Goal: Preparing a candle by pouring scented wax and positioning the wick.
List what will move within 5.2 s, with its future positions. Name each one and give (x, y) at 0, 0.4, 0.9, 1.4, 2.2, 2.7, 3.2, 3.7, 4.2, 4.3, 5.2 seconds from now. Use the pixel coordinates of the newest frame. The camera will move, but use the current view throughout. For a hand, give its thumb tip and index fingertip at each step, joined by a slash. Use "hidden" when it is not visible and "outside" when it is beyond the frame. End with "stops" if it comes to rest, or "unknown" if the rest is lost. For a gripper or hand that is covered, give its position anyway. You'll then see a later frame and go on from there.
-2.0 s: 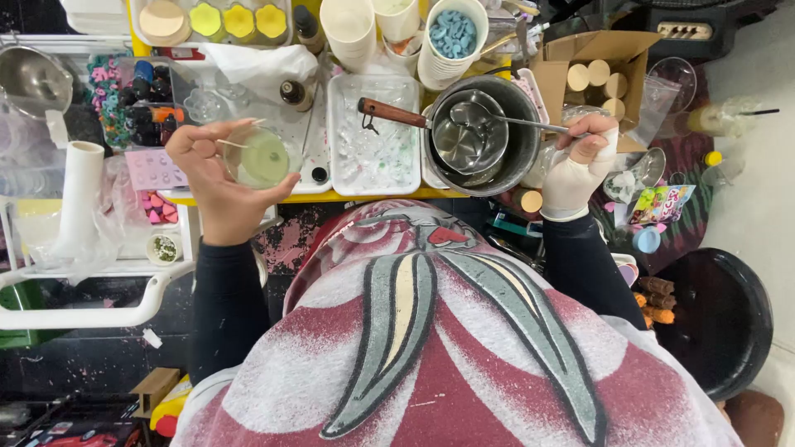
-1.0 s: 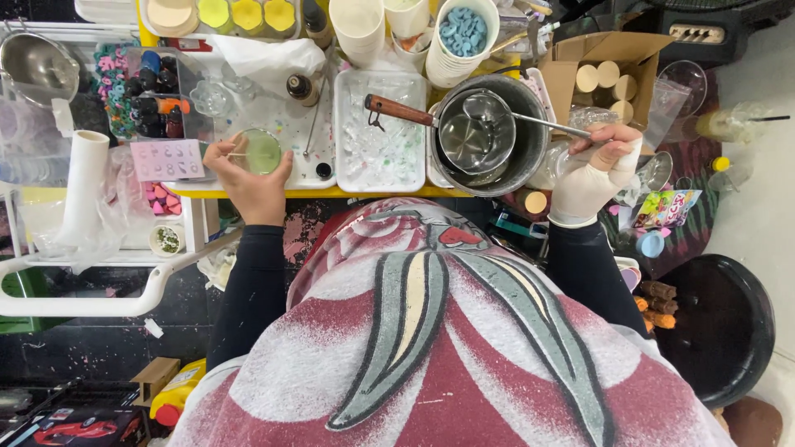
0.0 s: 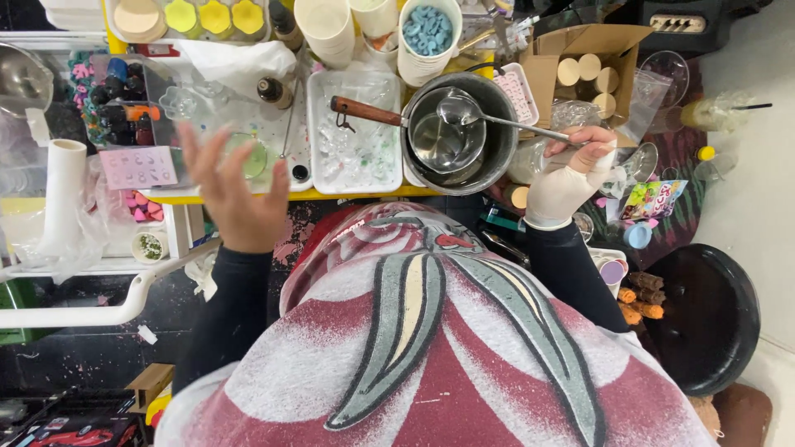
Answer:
glass candle cup with green wax and wick: (250, 159) (250, 159) (250, 159) (250, 159) (250, 159) (250, 159) (250, 159) (250, 159) (250, 159) (250, 159) (230, 144)
long metal spoon: (503, 122) (506, 134) (514, 135) (523, 138) (483, 152) (490, 151) (497, 144) (499, 140) (500, 133) (500, 133) (509, 135)
left hand: (283, 160)/(252, 145) (378, 127)/(347, 111) (386, 138)/(361, 133) (405, 145)/(387, 137) (401, 135)/(374, 129) (394, 125)/(377, 119) (385, 120)/(366, 113) (328, 83)/(312, 51) (278, 183)/(212, 169) (282, 179)/(203, 158) (270, 160)/(186, 106)
right hand: (606, 149)/(578, 139) (614, 155)/(581, 149) (624, 171)/(592, 160) (586, 184)/(574, 172) (575, 167)/(545, 172) (595, 164)/(561, 169) (606, 156)/(570, 162) (607, 149)/(570, 154) (610, 137)/(575, 145) (609, 137)/(575, 146) (623, 141)/(586, 150)

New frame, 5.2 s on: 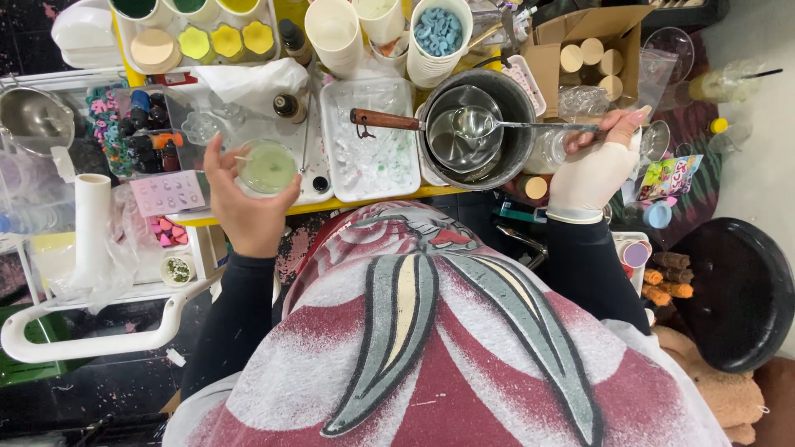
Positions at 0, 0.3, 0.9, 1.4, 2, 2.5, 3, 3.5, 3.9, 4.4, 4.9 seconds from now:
glass candle cup with green wax and wick: (267, 168) (325, 173) (451, 165) (473, 164) (471, 159) (453, 152) (397, 155) (277, 180) (259, 185) (263, 182) (256, 179)
long metal spoon: (528, 124) (533, 124) (567, 124) (559, 144) (552, 162) (528, 156) (570, 128) (510, 124) stops
left hand: (295, 177)/(214, 136) (345, 189)/(279, 127) (448, 189)/(426, 105) (465, 193)/(446, 106) (464, 188)/(442, 96) (446, 187)/(431, 87) (394, 190)/(374, 82) (303, 205)/(243, 142) (291, 190)/(234, 161) (293, 186)/(236, 170) (272, 193)/(205, 186)
right hand: (649, 116)/(611, 130) (662, 115)/(621, 127) (723, 118)/(663, 136) (709, 124)/(654, 143) (691, 208)/(651, 189) (673, 166)/(628, 164) (704, 143)/(647, 151) (596, 134)/(571, 134) (605, 133)/(577, 131) (614, 142)/(580, 135) (610, 148)/(584, 139)

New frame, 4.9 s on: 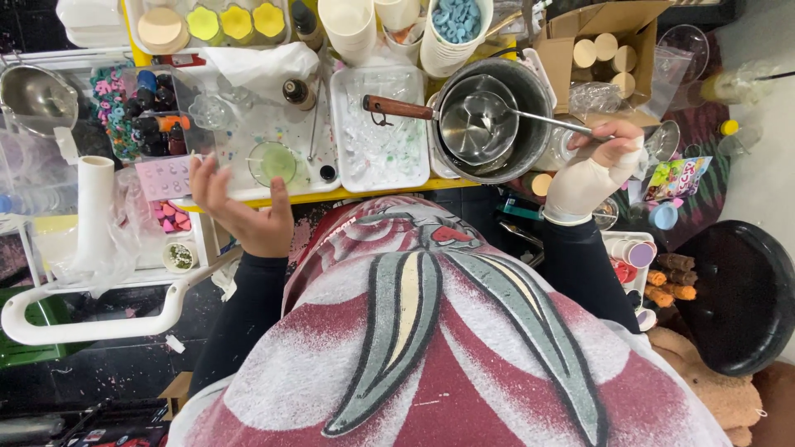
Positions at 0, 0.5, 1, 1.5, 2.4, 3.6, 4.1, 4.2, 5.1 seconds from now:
long metal spoon: (532, 117) (533, 118) (524, 137) (508, 131) (512, 123) (524, 112) (519, 105) (517, 105) (532, 105)
small steel melting pot with wooden handle: (477, 119) (475, 126) (471, 131) (467, 131) (464, 126) (451, 117) stops
left hand: (280, 178)/(213, 167) (409, 122)/(396, 91) (400, 127)/(397, 106) (402, 131)/(398, 113) (392, 121)/(383, 104) (365, 96)/(339, 61) (298, 174)/(198, 155) (300, 174)/(207, 151) (321, 181)/(279, 137)
right hand: (629, 144)/(602, 134) (586, 164)/(573, 148) (545, 173)/(553, 169) (584, 87)/(563, 110) (617, 102)/(585, 117) (633, 95)/(597, 111) (630, 87)/(599, 101) (630, 88)/(597, 102) (653, 90)/(619, 102)

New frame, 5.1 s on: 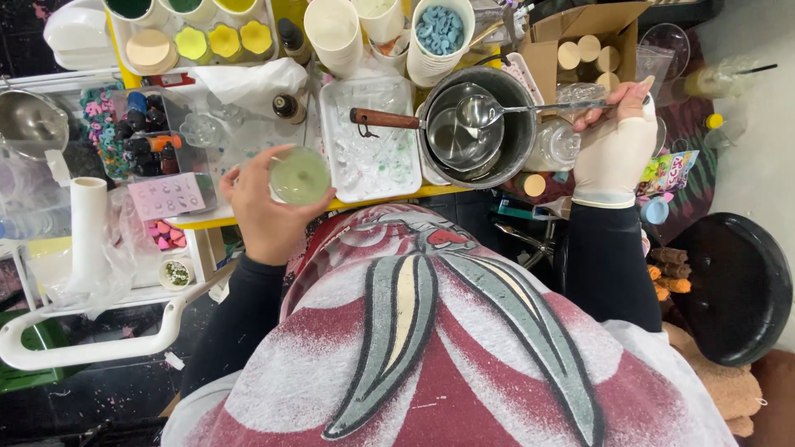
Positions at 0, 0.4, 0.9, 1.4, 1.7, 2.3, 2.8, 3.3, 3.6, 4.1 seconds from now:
glass candle cup with green wax and wick: (299, 176) (392, 177) (457, 160) (499, 129) (491, 127) (455, 119) (437, 91) (375, 73) stops
long metal spoon: (534, 107) (560, 108) (604, 101) (612, 100) (614, 93) (564, 124) (615, 45) (540, 97) (511, 118) (514, 119)
left hand: (332, 191)/(289, 150) (414, 205)/(387, 142) (463, 193)/(456, 131) (500, 173)/(497, 90) (494, 173)/(490, 88) (460, 171)/(457, 80) (440, 151)/(451, 74) (367, 149)/(419, 50) (370, 157)/(422, 55) (394, 144)/(403, 29)
right hand: (653, 88)/(620, 101) (690, 85)/(649, 107) (761, 72)/(706, 103) (780, 66)/(715, 101) (778, 75)/(709, 106) (739, 191)/(683, 144) (790, 33)/(725, 71) (652, 99)/(613, 102) (586, 108)/(562, 114) (562, 102)/(563, 93)

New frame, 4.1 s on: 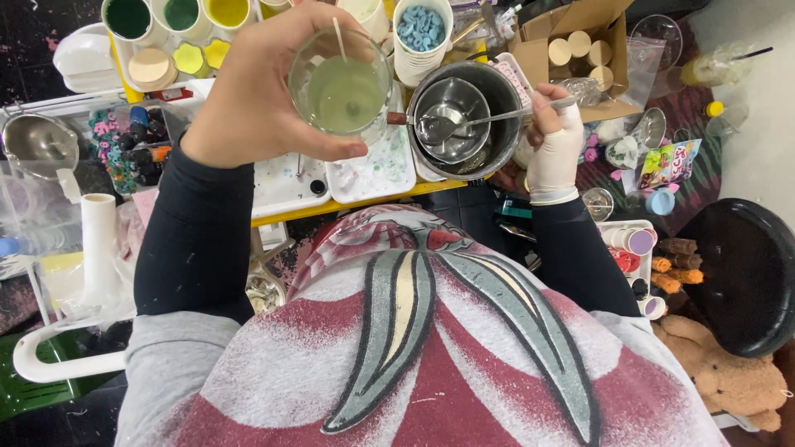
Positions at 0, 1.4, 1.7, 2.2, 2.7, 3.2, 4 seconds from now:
glass candle cup with green wax and wick: (339, 84) (431, 126) (431, 127) (421, 117) (416, 119) (421, 129) (429, 134)
long metal spoon: (492, 118) (526, 126) stops
left hand: (364, 148)/(361, 37) (457, 161)/(422, 82) (453, 165)/(426, 80) (441, 155)/(415, 74) (434, 152)/(407, 79) (445, 156)/(405, 99) (453, 164)/(415, 102)
right hand: (540, 99)/(541, 90) (448, 142)/(433, 129) (457, 139)/(448, 143) (460, 144)/(464, 138) (466, 140)/(465, 120) (425, 188)/(462, 118) (439, 185)/(455, 146)

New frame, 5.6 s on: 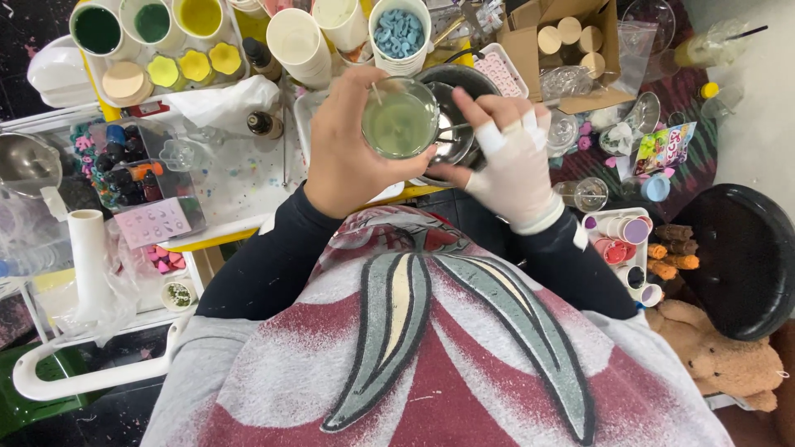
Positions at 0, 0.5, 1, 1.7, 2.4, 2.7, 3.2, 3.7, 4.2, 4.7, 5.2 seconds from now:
glass candle cup with green wax and wick: (400, 118) (401, 121) (406, 125) (409, 127) (404, 128) (415, 130) (428, 141) (431, 144) (409, 131) (416, 141) (417, 139)
left hand: (428, 146)/(386, 81) (447, 185)/(381, 89) (451, 172)/(385, 89) (453, 179)/(389, 91) (437, 198)/(390, 90) (442, 202)/(400, 86) (449, 199)/(420, 98) (444, 226)/(422, 98) (444, 199)/(397, 90) (455, 200)/(400, 104) (457, 201)/(401, 102)
right hand: (433, 174)/(457, 93) (433, 159)/(446, 120) (441, 156)/(437, 141) (428, 173)/(442, 148) (441, 155)/(457, 131) (435, 191)/(424, 82) (433, 195)/(419, 96) (438, 181)/(423, 99) (422, 188)/(483, 100) (439, 152)/(457, 121) (444, 152)/(460, 114)

